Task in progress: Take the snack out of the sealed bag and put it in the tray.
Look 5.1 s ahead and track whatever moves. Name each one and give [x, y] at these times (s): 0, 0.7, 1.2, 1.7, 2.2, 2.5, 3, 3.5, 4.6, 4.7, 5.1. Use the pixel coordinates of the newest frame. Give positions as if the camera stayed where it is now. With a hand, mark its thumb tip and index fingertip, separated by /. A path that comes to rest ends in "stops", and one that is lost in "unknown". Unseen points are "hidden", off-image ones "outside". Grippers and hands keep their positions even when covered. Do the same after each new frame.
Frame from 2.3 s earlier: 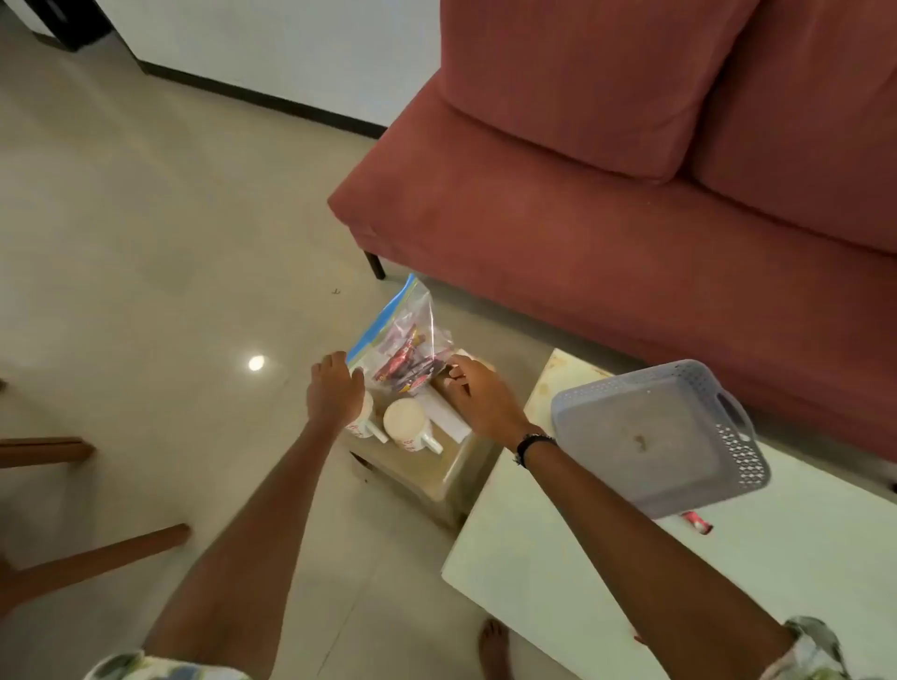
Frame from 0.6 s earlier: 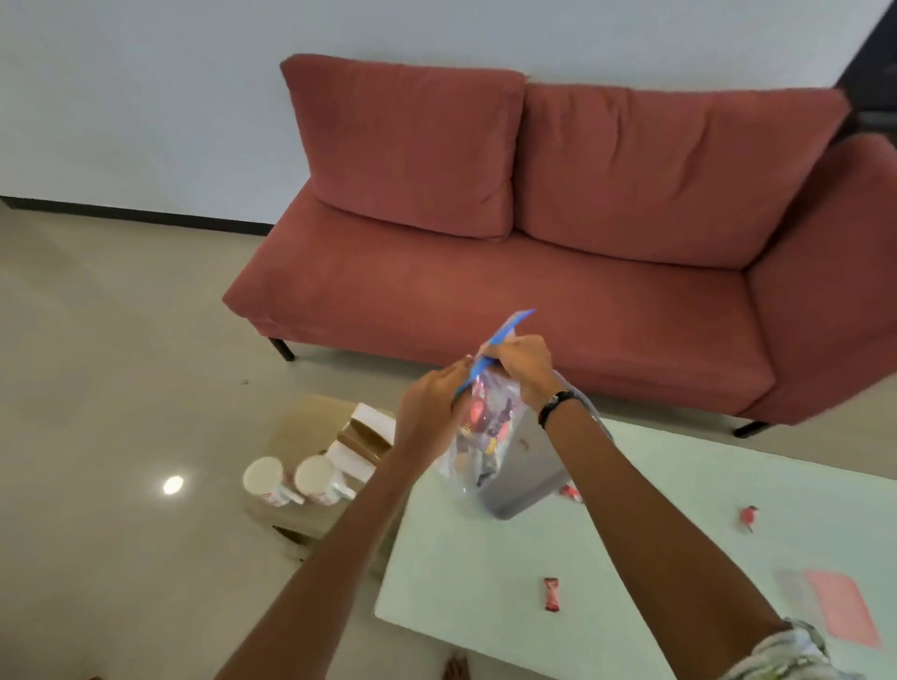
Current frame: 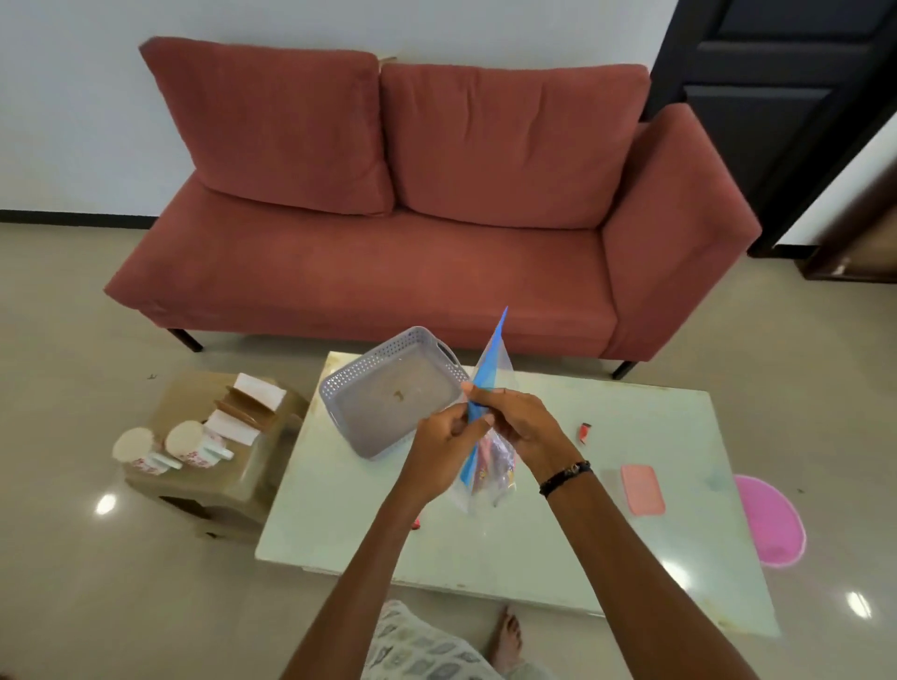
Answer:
clear zip bag with blue seal: [488, 428] [463, 455] [431, 466] [446, 485] [442, 507] [445, 509] [459, 468] [462, 519] [448, 551] [460, 540] [481, 518]
red and yellow aloo bhujia packet: hidden hidden hidden hidden hidden hidden hidden hidden [454, 564] [466, 552] [451, 522]
left hand: [488, 413]/[489, 420] [469, 467]/[465, 479] [434, 461]/[438, 476] [438, 497]/[431, 519] [445, 502]/[453, 531] [444, 505]/[445, 537] [444, 480]/[433, 513] [459, 483]/[447, 504] [454, 486]/[441, 474] [451, 475]/[437, 479] [451, 477]/[428, 505]
right hand: [456, 388]/[469, 402] [447, 423]/[475, 446] [433, 476]/[446, 483] [443, 492]/[442, 523] [449, 498]/[443, 525] [451, 510]/[453, 538] [479, 478]/[486, 508] [470, 510]/[489, 538] [444, 493]/[455, 507] [467, 483]/[478, 499] [496, 469]/[506, 473]

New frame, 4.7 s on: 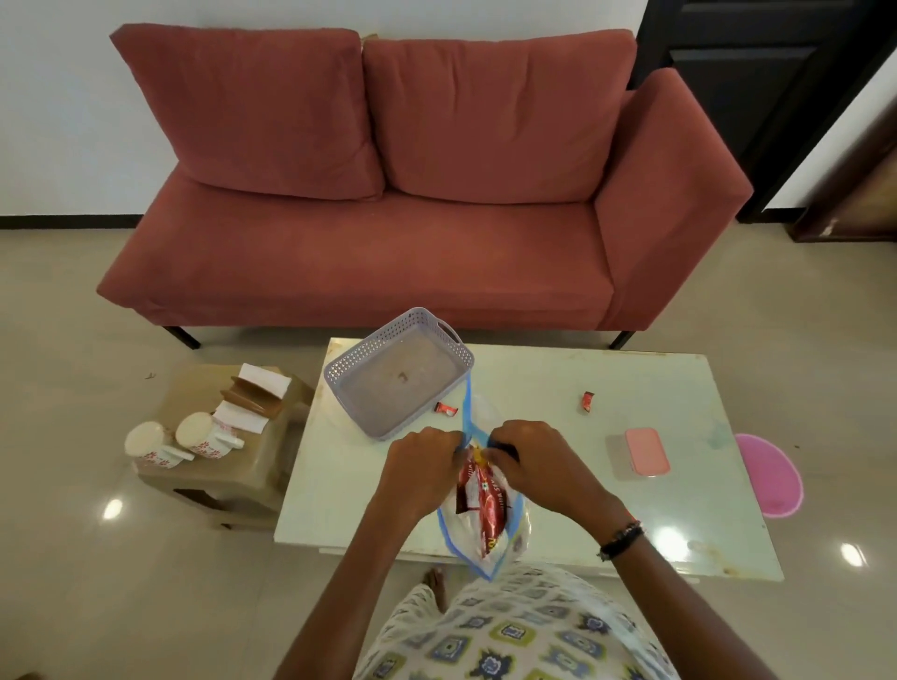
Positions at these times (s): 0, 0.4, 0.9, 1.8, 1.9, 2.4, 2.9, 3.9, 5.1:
clear zip bag with blue seal: [481, 498] [500, 476] [487, 484] [476, 473] [475, 472] [469, 461] [426, 454] [380, 342] [386, 356]
red and yellow aloo bhujia packet: [488, 508] [472, 481] [472, 501] [452, 457] [446, 460] [457, 454] [441, 434] [417, 285] [416, 317]
salted peanuts packet: hidden hidden hidden hidden hidden hidden hidden [377, 347] [387, 367]
left hand: [468, 437]/[454, 444] [469, 439]/[448, 466] [442, 442]/[432, 464] [423, 439]/[420, 455] [421, 433]/[417, 453] [421, 431]/[416, 450] [380, 418]/[382, 444] [339, 341]/[345, 356] [354, 356]/[359, 365]
right hand: [485, 443]/[495, 458] [510, 430]/[520, 433] [488, 473]/[490, 486] [474, 467]/[461, 457] [481, 476]/[449, 454] [467, 474]/[478, 485] [462, 421]/[462, 428] [438, 283]/[448, 295] [387, 359]/[382, 365]

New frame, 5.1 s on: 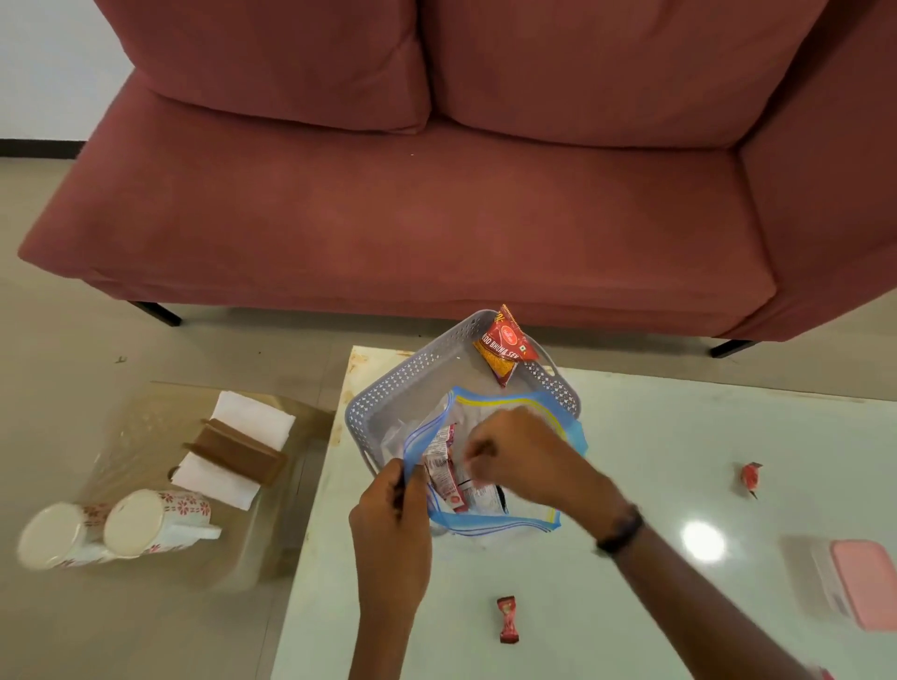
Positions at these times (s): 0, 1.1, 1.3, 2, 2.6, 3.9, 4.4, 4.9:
clear zip bag with blue seal: [484, 470] [466, 494] [473, 481] [462, 441] [466, 432] [500, 475] [462, 455] [465, 469]
Tasty Nuts packet: [443, 470] [456, 477] [469, 482] [554, 326] [541, 379] [547, 390] stops
salted peanuts packet: [486, 496] hidden hidden [454, 450] [463, 447] [471, 464] [499, 451] [531, 471]
red and yellow aloo bhujia packet: hidden hidden hidden [403, 443] [422, 440] hidden [426, 460] [441, 472]
left hand: [417, 462]/[429, 491] [409, 487]/[412, 486] [406, 467]/[416, 472] [377, 431]/[395, 449] [394, 431]/[410, 454] [445, 468]/[463, 479] [401, 463]/[412, 475] [412, 467]/[418, 472]
right hand: [475, 457]/[464, 465] [469, 493]/[456, 471] [470, 454]/[478, 445] [581, 303]/[580, 308] [560, 371]/[558, 373] [499, 451]/[498, 449] [549, 470]/[526, 448] [547, 458]/[548, 446]

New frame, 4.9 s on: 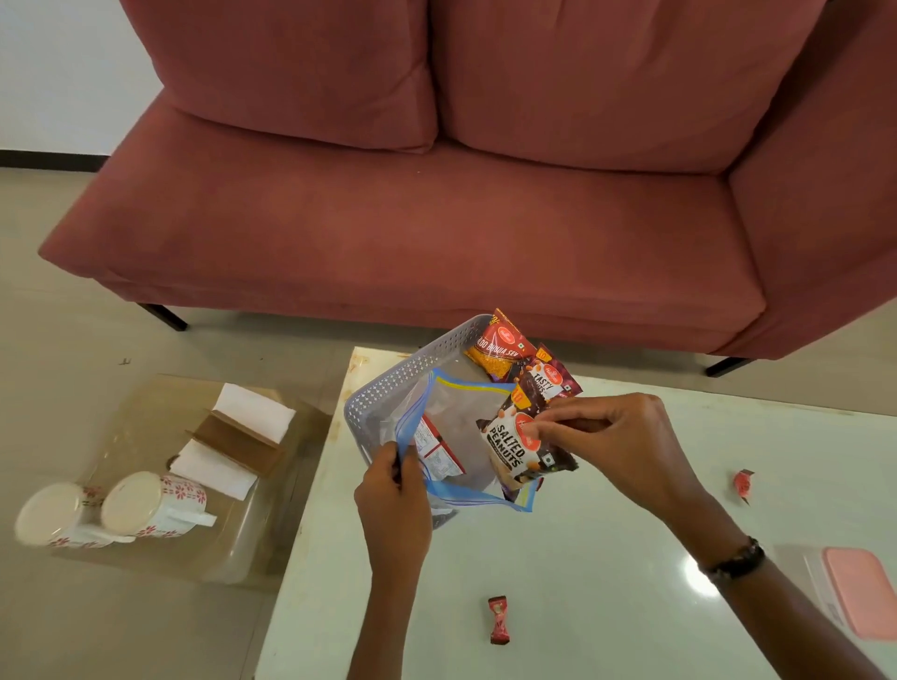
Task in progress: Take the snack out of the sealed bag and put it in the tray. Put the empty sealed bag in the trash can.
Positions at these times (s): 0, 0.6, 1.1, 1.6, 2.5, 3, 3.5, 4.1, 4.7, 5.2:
clear zip bag with blue seal: [460, 446] [444, 439] [437, 438] [452, 438] [434, 462] [463, 446] [446, 457] [462, 445] [524, 408] [734, 516]
salted peanuts packet: [521, 440] [494, 296] [473, 361] [481, 363] stops
red and yellow aloo bhujia packet: [436, 449] [421, 452] [419, 444] [421, 444] [448, 440] [581, 304] [515, 392] [524, 404] stops
left hand: [409, 442]/[414, 448] [373, 442]/[386, 466] [372, 446]/[381, 463] [381, 445]/[391, 462] [385, 462]/[394, 482] [395, 447]/[407, 477] [377, 459]/[390, 491] [391, 448]/[410, 484] [458, 438]/[492, 469] [472, 477]/[421, 417]
right hand: [537, 428]/[539, 419] [516, 290]/[510, 283] [485, 352]/[480, 344] [509, 347]/[503, 341] [467, 451]/[451, 451] [594, 313]/[592, 285] [536, 389]/[519, 390] [548, 430]/[544, 406] [626, 482]/[630, 449] outside

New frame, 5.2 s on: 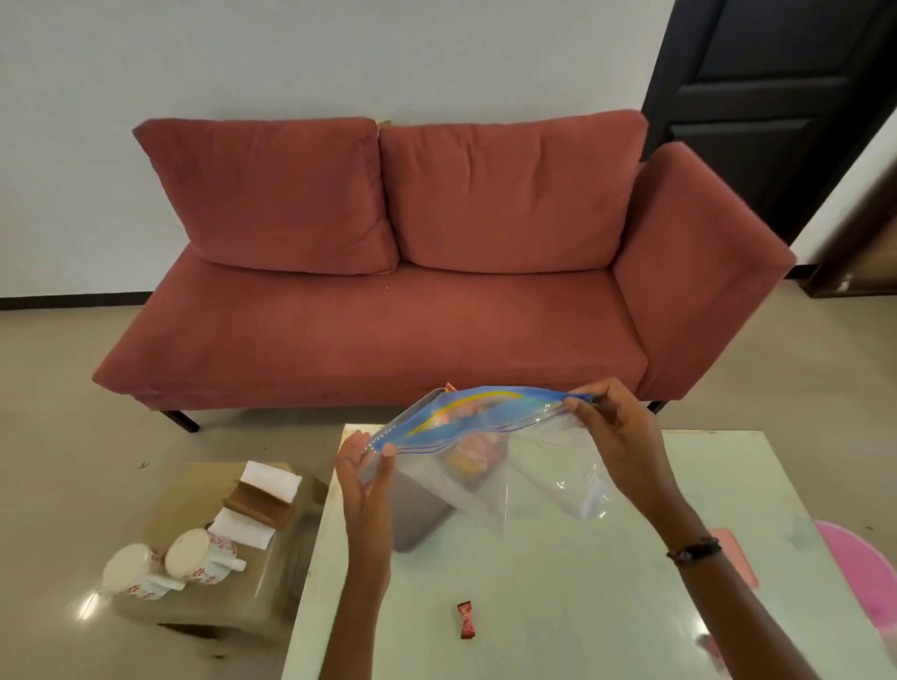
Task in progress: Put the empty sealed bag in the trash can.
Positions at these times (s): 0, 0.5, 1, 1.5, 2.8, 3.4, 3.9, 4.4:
clear zip bag with blue seal: [488, 449] [511, 457] [543, 419] [600, 445] [799, 588] [808, 543] [876, 551] outside
left hand: [391, 447]/[373, 430] [396, 401]/[411, 410] [462, 435]/[466, 434] [533, 414]/[528, 440] outside/[886, 534] [874, 514]/[865, 495] outside outside/[893, 543]
right hand: [569, 404]/[570, 404] [639, 380]/[636, 384] [693, 343]/[688, 374] [780, 446]/[756, 448] outside outside/[867, 503] outside outside

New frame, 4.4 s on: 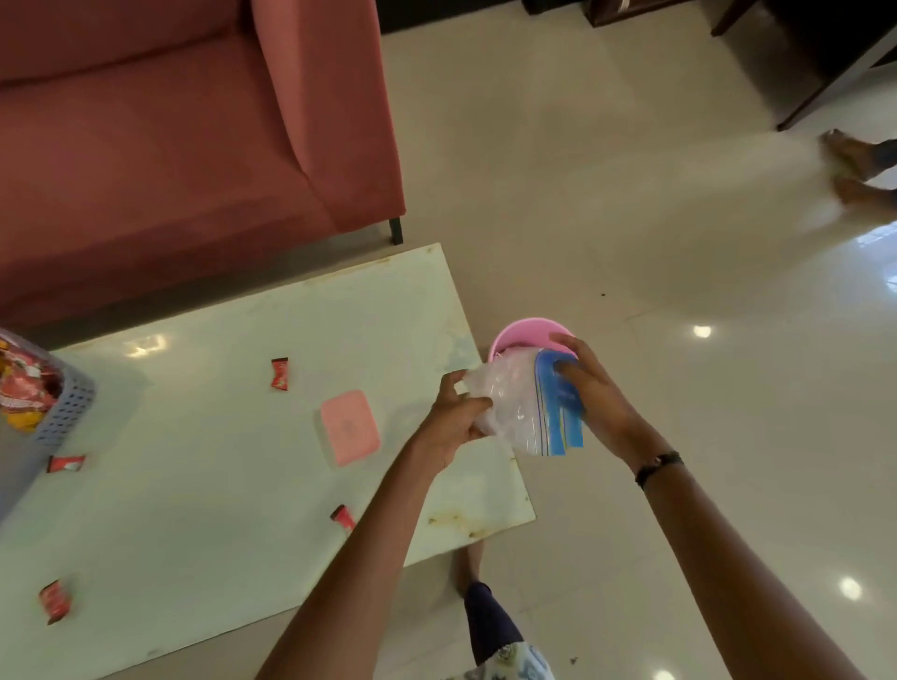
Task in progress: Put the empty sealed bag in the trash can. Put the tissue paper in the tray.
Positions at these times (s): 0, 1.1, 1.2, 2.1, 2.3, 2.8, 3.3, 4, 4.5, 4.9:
clear zip bag with blue seal: [521, 401] [525, 357] [525, 357] [525, 357] [525, 357] hidden hidden hidden hidden hidden
left hand: [488, 404]/[474, 372] [518, 383]/[519, 374] [512, 385]/[511, 375] [75, 509]/[84, 488] outside outside outside outside outside outside
right hand: [549, 372]/[535, 349] [562, 387]/[585, 355] [555, 392]/[576, 359] [120, 448]/[123, 419] [9, 487]/[9, 459] outside outside outside outside outside

